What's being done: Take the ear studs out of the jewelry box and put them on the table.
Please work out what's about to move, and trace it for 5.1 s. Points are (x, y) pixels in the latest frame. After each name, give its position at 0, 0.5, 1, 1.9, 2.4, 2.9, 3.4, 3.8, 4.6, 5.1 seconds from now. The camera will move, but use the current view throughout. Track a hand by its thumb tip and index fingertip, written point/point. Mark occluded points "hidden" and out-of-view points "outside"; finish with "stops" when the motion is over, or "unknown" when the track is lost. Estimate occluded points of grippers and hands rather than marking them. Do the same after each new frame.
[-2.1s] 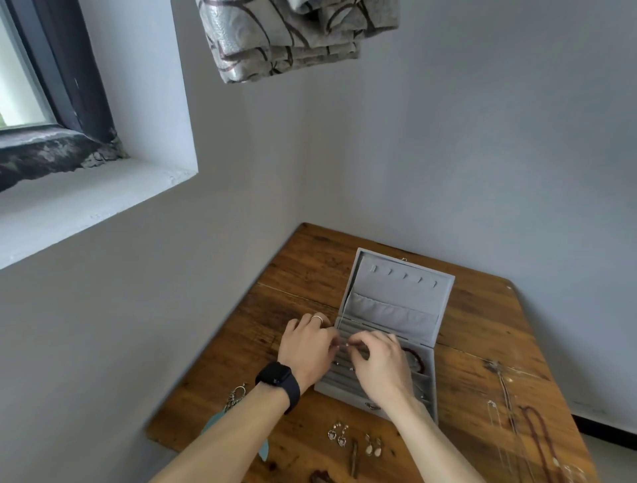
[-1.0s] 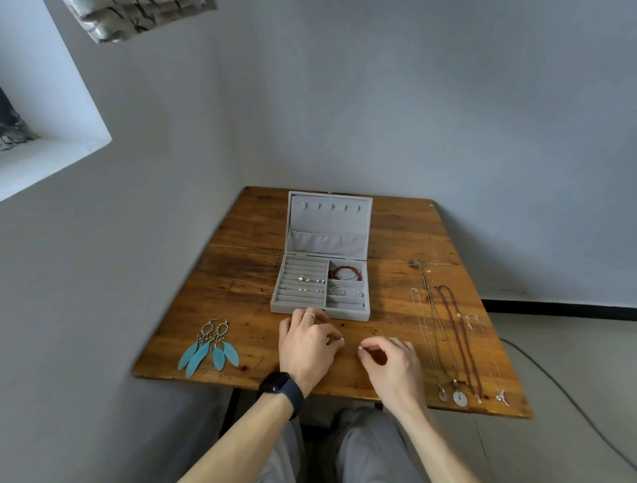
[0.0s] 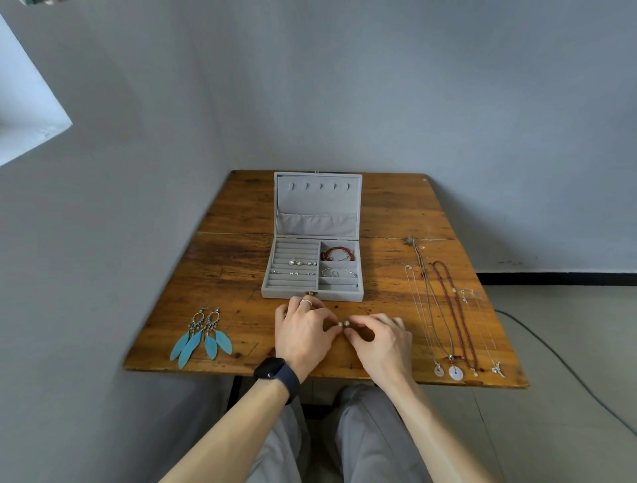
ornate silver ear stud: hidden hidden hidden (292, 260) (344, 301) (355, 314) (366, 327) stops
ornate silver ear stud: hidden hidden hidden (299, 260) (369, 317) (372, 322) (374, 327) (374, 329) (376, 330) hidden
left hand: (341, 318)/(336, 313) (333, 320)/(331, 310) (287, 273)/(288, 260) (290, 254)/(290, 252) (345, 294)/(344, 288) (372, 316)/(369, 310) (367, 319)/(369, 311) (364, 319)/(369, 311) (362, 319)/(362, 312) (304, 278)/(306, 271)
right hand: (347, 328)/(351, 316) (348, 333)/(351, 319) (333, 298)/(331, 287) (301, 258)/(299, 256) (371, 318)/(366, 312) (378, 326)/(374, 319) (376, 334)/(377, 319) (375, 334)/(378, 316) (376, 338)/(378, 318) (348, 297)/(344, 285)

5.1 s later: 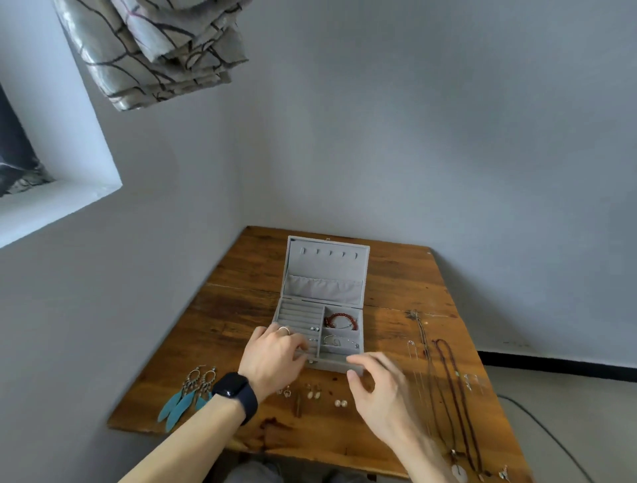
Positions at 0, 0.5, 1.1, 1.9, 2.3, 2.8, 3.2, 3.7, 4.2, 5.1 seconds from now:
round crystal ear stud: hidden hidden (310, 325) (275, 415) (274, 413) (275, 412) (274, 410) (275, 413) (275, 418) (272, 410)
round crystal ear stud: hidden hidden (317, 325) (279, 416) (279, 414) (280, 414) (278, 412) (280, 414) (282, 421) (280, 413)
left hand: (307, 346)/(309, 338) (304, 318)/(308, 311) (305, 319)/(307, 318) (272, 412)/(271, 407) (269, 413)/(270, 405) (270, 411)/(268, 405) (270, 411)/(268, 404) (272, 412)/(269, 404) (271, 411)/(268, 403) (269, 325)/(276, 313)
right hand: (349, 372)/(346, 359) (317, 322)/(315, 313) (321, 327)/(318, 319) (284, 416)/(282, 409) (284, 416)/(285, 403) (285, 415)/(287, 405) (284, 416)/(289, 406) (284, 417)/(288, 409) (289, 418)/(291, 404) (291, 332)/(292, 322)

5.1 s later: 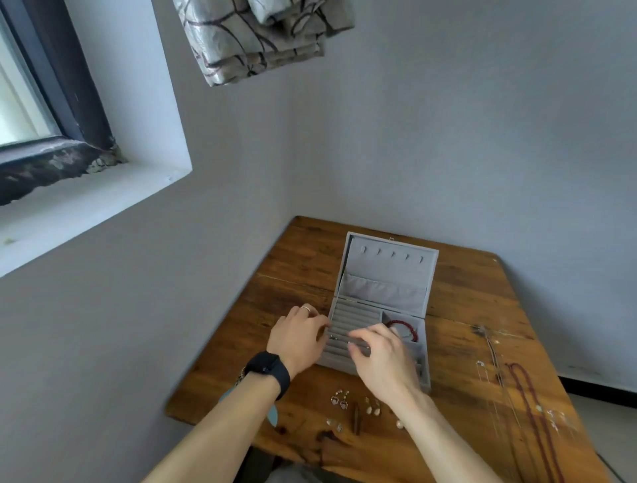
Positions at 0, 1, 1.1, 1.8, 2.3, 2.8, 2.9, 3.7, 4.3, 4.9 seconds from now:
tiny silver ear stud: hidden (354, 402) (366, 423) (368, 436) (371, 435) (366, 440) stops
tiny silver ear stud: hidden (383, 431) (383, 445) (374, 439) (377, 439) (372, 441) (373, 441) stops
small white-tipped ear stud: hidden hidden hidden hidden hidden hidden hidden hidden (350, 340) (374, 391)
small white-tipped ear stud: hidden hidden hidden hidden hidden hidden hidden hidden (356, 341) (415, 416)
left hand: (326, 328)/(332, 316) (352, 403)/(353, 398) (365, 428)/(364, 422) (365, 437)/(365, 424) (369, 436)/(369, 424) (364, 437)/(365, 432) (365, 437)/(368, 431) (342, 343)/(345, 327) (344, 349)/(346, 348) (372, 389)/(371, 385)
right hand: (351, 339)/(350, 327) (383, 441)/(381, 439) (384, 459)/(381, 452) (377, 448)/(378, 433) (376, 447)/(377, 438) (376, 448)/(376, 442) (376, 448)/(378, 437) (378, 371)/(376, 355) (358, 349)/(356, 344) (416, 422)/(414, 417)

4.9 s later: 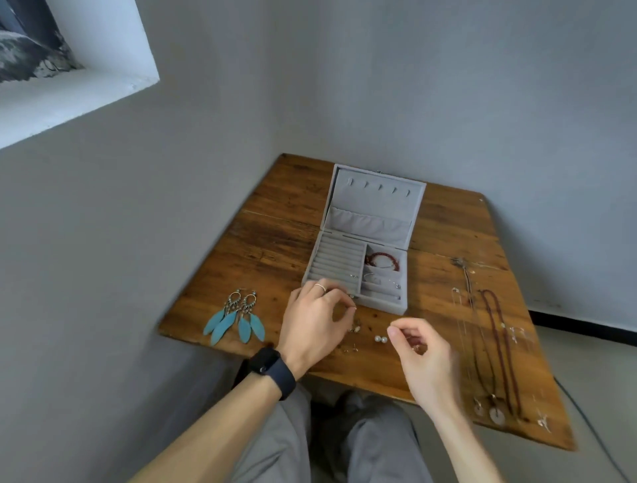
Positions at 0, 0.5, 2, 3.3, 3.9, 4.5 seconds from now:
small white-tipped ear stud: (354, 307) (373, 355) stops
small white-tipped ear stud: (390, 327) (385, 358) stops
thin metal ear stud: hidden hidden hidden (423, 338) (424, 355) (412, 361)
thin metal ear stud: hidden hidden hidden hidden (356, 275) (408, 365)
left hand: (352, 306)/(352, 303) (371, 353)/(371, 352) (349, 311)/(352, 294) (349, 278)/(359, 269) (355, 272)/(356, 270) (408, 366)/(403, 359)
right hand: (391, 331)/(390, 327) (386, 363)/(386, 356) (393, 361)/(392, 349) (423, 344)/(421, 340) (427, 362)/(423, 355) (415, 369)/(412, 362)

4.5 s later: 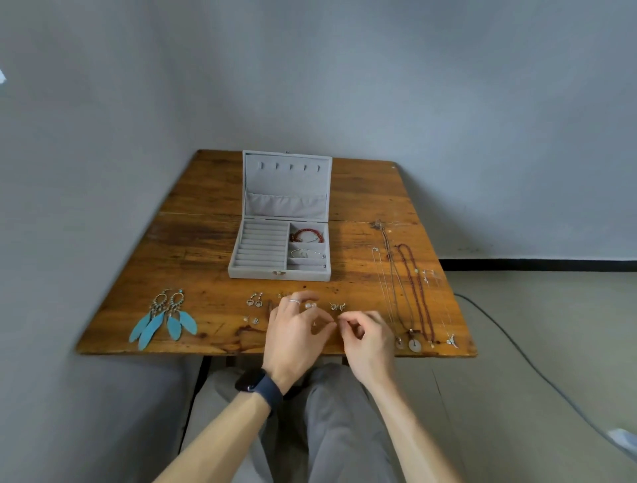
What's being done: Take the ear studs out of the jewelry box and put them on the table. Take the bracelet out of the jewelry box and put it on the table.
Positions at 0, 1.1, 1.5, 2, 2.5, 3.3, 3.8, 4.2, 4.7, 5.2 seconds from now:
red beaded bracelet: (308, 236) (308, 236) (308, 236) (308, 236) (308, 236) (318, 227) (325, 220) (377, 256) (399, 271) (351, 229)
pale cord bracelet with charms: hidden hidden hidden hidden hidden hidden (308, 239) (308, 239) (304, 232) (306, 223)
left hand: (334, 323)/(331, 318) (331, 321)/(331, 316) (332, 320)/(331, 316) (330, 321)/(328, 316) (274, 261)/(276, 240) (275, 252)/(273, 241) (276, 244)/(277, 228) (300, 230)/(304, 230) (299, 221)/(298, 220) (301, 210)/(301, 211)
right hand: (343, 325)/(340, 319) (341, 328)/(341, 321) (343, 329)/(341, 322) (342, 330)/(342, 319) (340, 311)/(339, 294) (293, 232)/(299, 235) (336, 216)/(331, 218) (388, 255)/(382, 250) (408, 268)/(406, 258) (359, 217)/(356, 216)

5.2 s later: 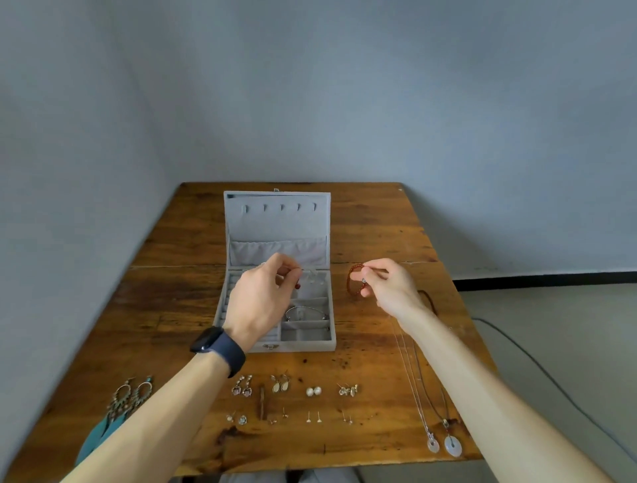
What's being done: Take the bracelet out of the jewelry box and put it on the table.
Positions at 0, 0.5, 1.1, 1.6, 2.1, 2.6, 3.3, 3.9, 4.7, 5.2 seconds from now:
pale cord bracelet with charms: (304, 279) (342, 280) (368, 308) (370, 305) (362, 305) stops
thin silver bracelet: (303, 313) (303, 313) (303, 313) (303, 313) (303, 313) (303, 313) (287, 307) (349, 314) (431, 372) (362, 325)
left hand: (297, 268)/(296, 269) (338, 271)/(338, 270) (352, 294)/(349, 300) (356, 288)/(347, 290) (295, 309)/(295, 286) (260, 321)/(260, 301) (263, 326)/(262, 309) (273, 311)/(272, 294) (301, 300)/(298, 300) (308, 288)/(298, 302)
right hand: (368, 267)/(364, 265) (376, 269)/(381, 263) (486, 362)/(494, 348) (489, 360)/(495, 345) (476, 359)/(482, 332) (325, 314)/(323, 301) (285, 309)/(292, 319) (349, 288)/(342, 284) (431, 358)/(428, 346) (357, 308)/(355, 303)

